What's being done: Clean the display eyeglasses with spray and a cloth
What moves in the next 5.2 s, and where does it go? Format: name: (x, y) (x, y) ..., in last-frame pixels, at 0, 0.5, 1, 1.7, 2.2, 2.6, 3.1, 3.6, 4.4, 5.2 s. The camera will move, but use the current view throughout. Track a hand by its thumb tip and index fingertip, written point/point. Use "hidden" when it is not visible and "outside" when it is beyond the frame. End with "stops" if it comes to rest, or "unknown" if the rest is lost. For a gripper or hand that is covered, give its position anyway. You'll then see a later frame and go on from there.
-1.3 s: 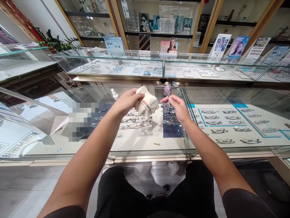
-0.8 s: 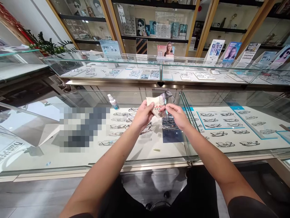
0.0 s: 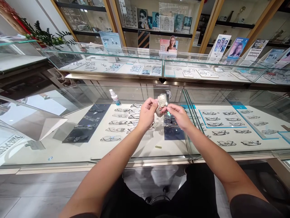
cream cleaning cloth: (161, 104) (162, 106) (166, 102) (160, 97) (158, 104) (161, 99) (162, 100) (158, 104) (156, 102) (156, 103)
black-rimmed eyeglasses: (165, 104) (166, 105) (164, 106) (157, 104) (156, 106) (158, 105) stops
left hand: (160, 99)/(156, 107) (166, 103)/(163, 108) (166, 105)/(164, 105) (158, 103)/(155, 96) (157, 104)/(156, 106) (159, 102)/(159, 99) (160, 102)/(160, 100) (156, 97)/(153, 103) (162, 104)/(156, 102) (153, 96)/(155, 97)
right hand: (166, 107)/(162, 113) (166, 109)/(162, 116) (166, 110)/(162, 118) (156, 105)/(153, 114) (158, 111)/(157, 118) (158, 107)/(157, 115) (160, 106)/(158, 114) (156, 111)/(152, 118) (158, 108)/(156, 115) (159, 107)/(156, 113)

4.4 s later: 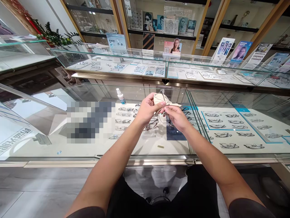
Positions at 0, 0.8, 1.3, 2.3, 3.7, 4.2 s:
cream cleaning cloth: (162, 101) (161, 102) (162, 99) (162, 104) (161, 104) (165, 115)
black-rimmed eyeglasses: (164, 107) (164, 105) (163, 105) (162, 109) (175, 97) (171, 99)
left hand: (168, 103)/(161, 101) (160, 95)/(160, 96) (167, 104)/(161, 96) (160, 94)/(160, 101) (162, 96)/(164, 102) (170, 103)/(169, 111)
right hand: (163, 107)/(161, 114) (164, 106)/(161, 111) (166, 105)/(164, 110) (161, 109)/(158, 114) (177, 96)/(172, 101) (170, 101)/(164, 103)

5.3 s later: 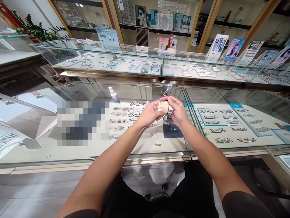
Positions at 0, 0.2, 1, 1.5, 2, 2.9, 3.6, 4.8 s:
cream cleaning cloth: (163, 108) (165, 108) (158, 113) (157, 113) (164, 108) (165, 110) (161, 111) (77, 99)
black-rimmed eyeglasses: (168, 98) (168, 98) (167, 98) (164, 99) (168, 98) (166, 100) (167, 99) (176, 91)
left hand: (171, 113)/(169, 102) (172, 113)/(170, 104) (163, 100)/(163, 106) (164, 100)/(162, 102) (171, 111)/(167, 103) (167, 103)/(167, 104) (162, 98)/(163, 104) (100, 92)/(97, 98)
right hand: (167, 97)/(163, 100) (169, 96)/(165, 99) (165, 98)/(159, 100) (163, 101)/(155, 100) (168, 96)/(161, 100) (168, 96)/(163, 98) (164, 99)/(159, 99) (177, 93)/(174, 96)

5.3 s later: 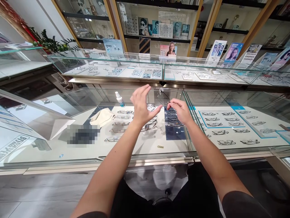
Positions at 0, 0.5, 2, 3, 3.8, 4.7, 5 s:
black-rimmed eyeglasses: (166, 99) (161, 105) (164, 56) (162, 57) (164, 57) (162, 56) (158, 56)
left hand: (162, 106)/(152, 88) (166, 109)/(159, 96) (160, 65)/(143, 51) (158, 64)/(141, 49) (158, 65)/(143, 54) (159, 65)/(140, 48) (156, 64)/(137, 50)
right hand: (170, 104)/(169, 110) (169, 107)/(169, 113) (179, 65)/(184, 48) (177, 66)/(179, 52) (180, 66)/(182, 48) (179, 65)/(180, 44) (173, 65)/(175, 41)

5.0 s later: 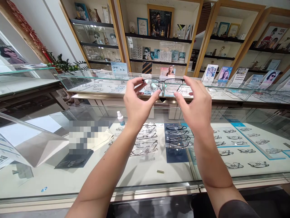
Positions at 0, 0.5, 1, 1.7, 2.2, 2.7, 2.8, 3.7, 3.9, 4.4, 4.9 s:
black-rimmed eyeglasses: (163, 85) (162, 86) (162, 86) (161, 94) (164, 99) (167, 90) (167, 87) (187, 134) (187, 142) (187, 151) (186, 150)
left hand: (161, 92)/(144, 80) (160, 93)/(140, 77) (161, 92)/(142, 75) (166, 103)/(159, 86) (166, 106)/(159, 86) (161, 91)/(156, 90) (169, 96)/(166, 101) (182, 135)/(181, 137) (182, 144)/(180, 147) (182, 150)/(180, 153) (181, 147)/(178, 150)
right hand: (176, 93)/(178, 75) (188, 83)/(181, 77) (187, 82)/(177, 83) (171, 99)/(171, 100) (168, 103)/(169, 106) (171, 95)/(171, 97) (171, 95)/(170, 97) (199, 112)/(201, 110) (195, 117)/(199, 115) (191, 117)/(193, 117) (187, 121)/(188, 121)

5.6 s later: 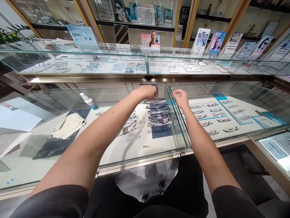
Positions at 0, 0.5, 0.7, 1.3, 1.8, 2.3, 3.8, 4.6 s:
thin metal-framed eyeglasses: (121, 119) (121, 119) (121, 119) (121, 119) (121, 119) (122, 119) (127, 103) (131, 104)
left hand: (154, 100)/(154, 99) (155, 102)/(155, 99) (155, 101)/(155, 99) (155, 101)/(155, 100) (135, 108)/(132, 109) (123, 121)/(120, 124) (126, 107)/(127, 108) (128, 106)/(130, 107)
right hand: (173, 95)/(173, 96) (175, 96)/(173, 94) (174, 96)/(173, 93) (173, 96)/(173, 95) (173, 95)/(174, 94) (176, 97)/(175, 94) (129, 107)/(141, 103) (135, 108)/(139, 105)

